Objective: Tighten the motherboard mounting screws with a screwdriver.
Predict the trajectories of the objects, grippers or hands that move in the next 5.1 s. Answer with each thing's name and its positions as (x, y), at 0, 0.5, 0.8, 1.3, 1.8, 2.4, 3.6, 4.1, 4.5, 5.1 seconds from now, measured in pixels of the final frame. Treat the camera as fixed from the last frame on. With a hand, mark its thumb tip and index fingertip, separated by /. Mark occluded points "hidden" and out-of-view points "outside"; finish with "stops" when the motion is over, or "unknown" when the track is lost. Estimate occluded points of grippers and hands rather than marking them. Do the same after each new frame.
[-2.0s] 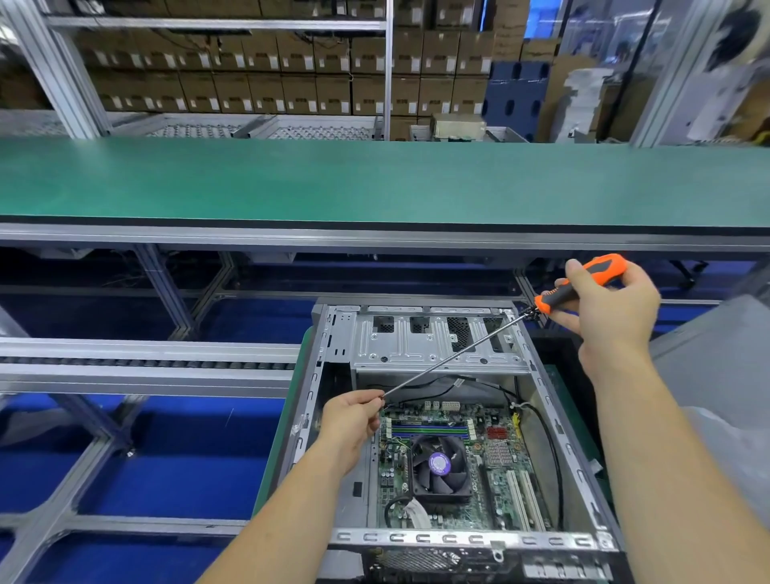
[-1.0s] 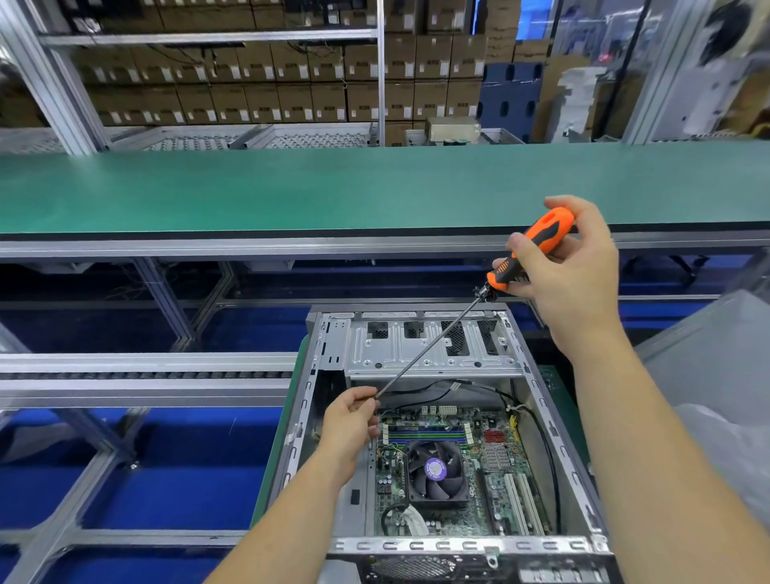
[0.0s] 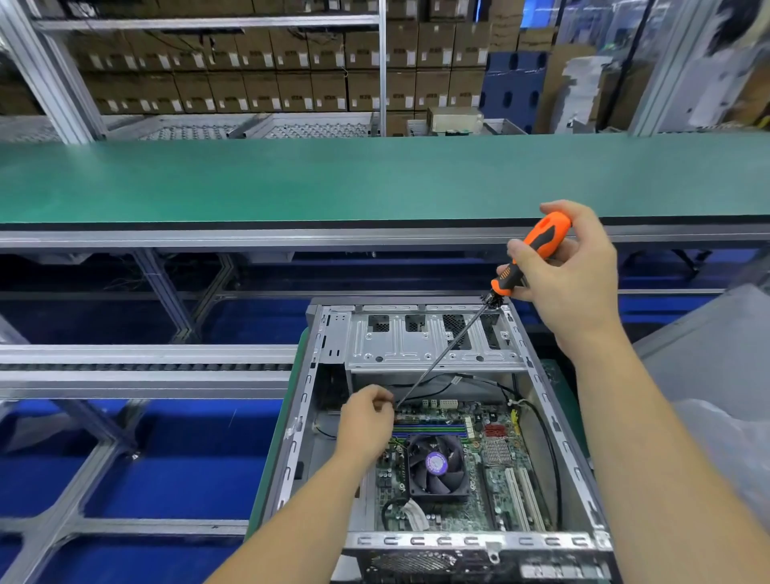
orange and black long screwdriver: (497, 293) (467, 356) (471, 373) (498, 350) (519, 318) (518, 316) (504, 311) stops
left hand: (382, 405)/(394, 398) (435, 368)/(441, 358) (451, 382)/(464, 376) (380, 395)/(387, 391) (371, 419)/(378, 414) (374, 420)/(383, 418) (368, 421)/(385, 410) stops
right hand: (515, 246)/(536, 212) (480, 315)/(496, 295) (480, 330)/(496, 313) (515, 309)/(535, 287) (544, 277)/(569, 252) (540, 274)/(566, 249) (525, 269)/(548, 239) stops

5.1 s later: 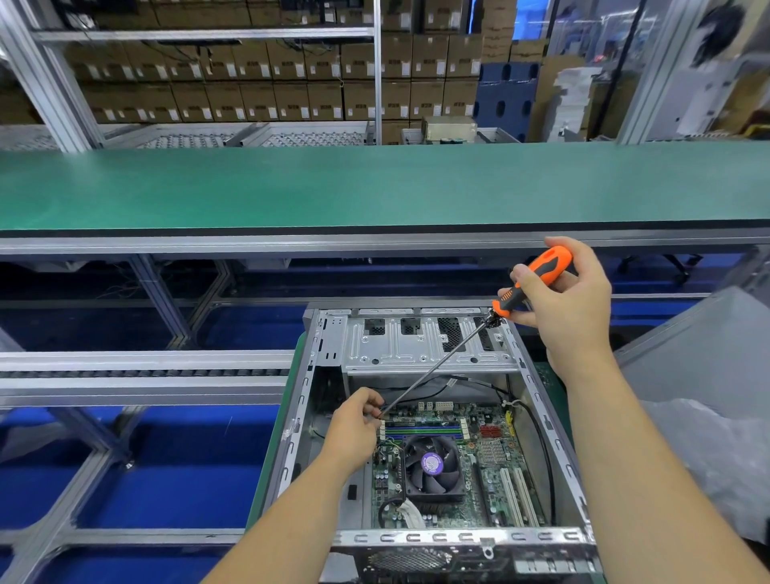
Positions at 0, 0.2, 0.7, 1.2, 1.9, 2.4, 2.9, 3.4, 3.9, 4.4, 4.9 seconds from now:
orange and black long screwdriver: (498, 313) (498, 313) (497, 315) (484, 320) (480, 317) (479, 314) (479, 314) (479, 314) (507, 367) (478, 386) (489, 392)
left hand: (368, 423)/(382, 411) (368, 423)/(383, 411) (372, 425)/(383, 409) (369, 429)/(382, 414) (369, 425)/(384, 412) (370, 426)/(385, 410) (370, 427)/(386, 410) (365, 428)/(382, 412) (360, 421)/(367, 409) (352, 428)/(353, 413) (350, 436)/(355, 418)
right hand: (516, 271)/(539, 244) (516, 271)/(539, 244) (516, 274)/(537, 244) (505, 280)/(522, 244) (494, 278)/(516, 241) (494, 276)/(516, 237) (494, 275)/(514, 236) (495, 273)/(514, 237) (546, 343)/(571, 334) (519, 365)/(542, 347) (531, 377)/(555, 354)

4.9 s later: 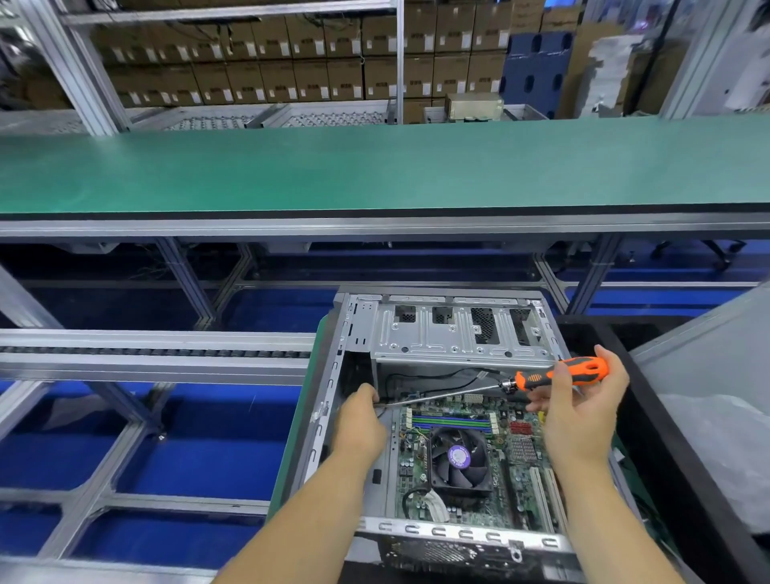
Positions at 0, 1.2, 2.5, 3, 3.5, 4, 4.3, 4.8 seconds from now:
orange and black long screwdriver: (515, 382) (551, 254) (429, 277) (429, 274) stops
left hand: (371, 420)/(376, 403) (391, 414)/(398, 402) (390, 411)/(394, 400) (390, 406)/(388, 392) stops
right hand: (560, 368)/(588, 345) (603, 207)/(644, 178) (430, 237)/(442, 199) (428, 232)/(440, 194) (423, 235)/(433, 199) stops

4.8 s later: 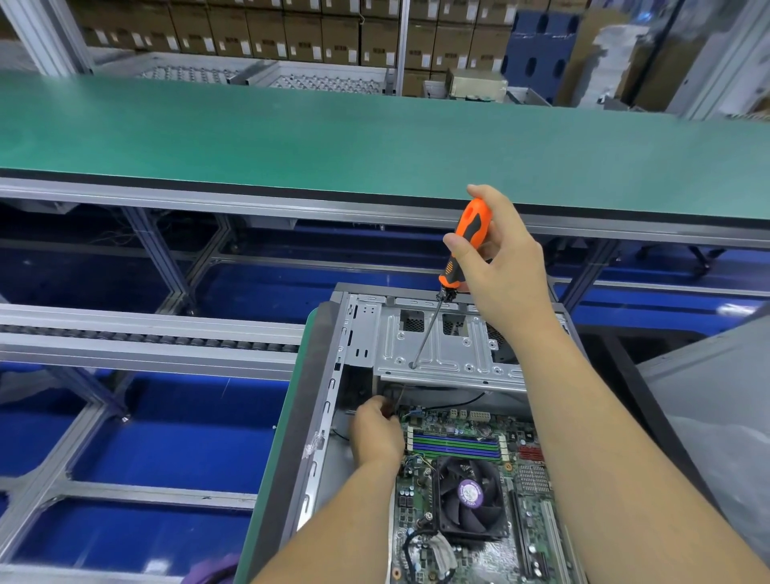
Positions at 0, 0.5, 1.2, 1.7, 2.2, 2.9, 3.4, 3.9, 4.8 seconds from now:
orange and black long screwdriver: (449, 287) (448, 289) (440, 289) (435, 294) (431, 299) (425, 302) (427, 307) (429, 305) (420, 308)
left hand: (389, 418)/(386, 402) (388, 419)/(387, 399) (387, 414)/(398, 395) (387, 416)/(393, 393) (382, 423)/(393, 387) (382, 423)/(395, 397) (384, 428)/(395, 431) (391, 443)/(389, 435) (389, 406)/(396, 419)
right hand: (449, 236)/(466, 191) (448, 238)/(464, 192) (431, 239)/(450, 197) (428, 247)/(447, 206) (417, 258)/(434, 212) (406, 263)/(422, 215) (403, 271)/(418, 219) (429, 266)/(417, 223) (419, 272)/(406, 229)

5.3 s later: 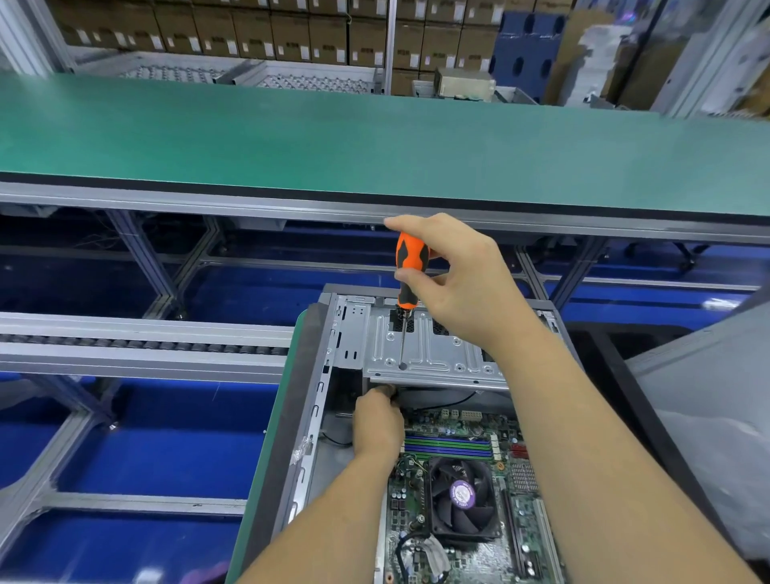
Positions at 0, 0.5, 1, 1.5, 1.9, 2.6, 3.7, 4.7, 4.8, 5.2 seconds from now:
left hand: (383, 407)/(395, 393) (383, 406)/(394, 400) (388, 405)/(397, 398) (389, 406)/(397, 396) (369, 427)/(384, 426) (377, 420)/(391, 404) (379, 418)/(389, 406) stops

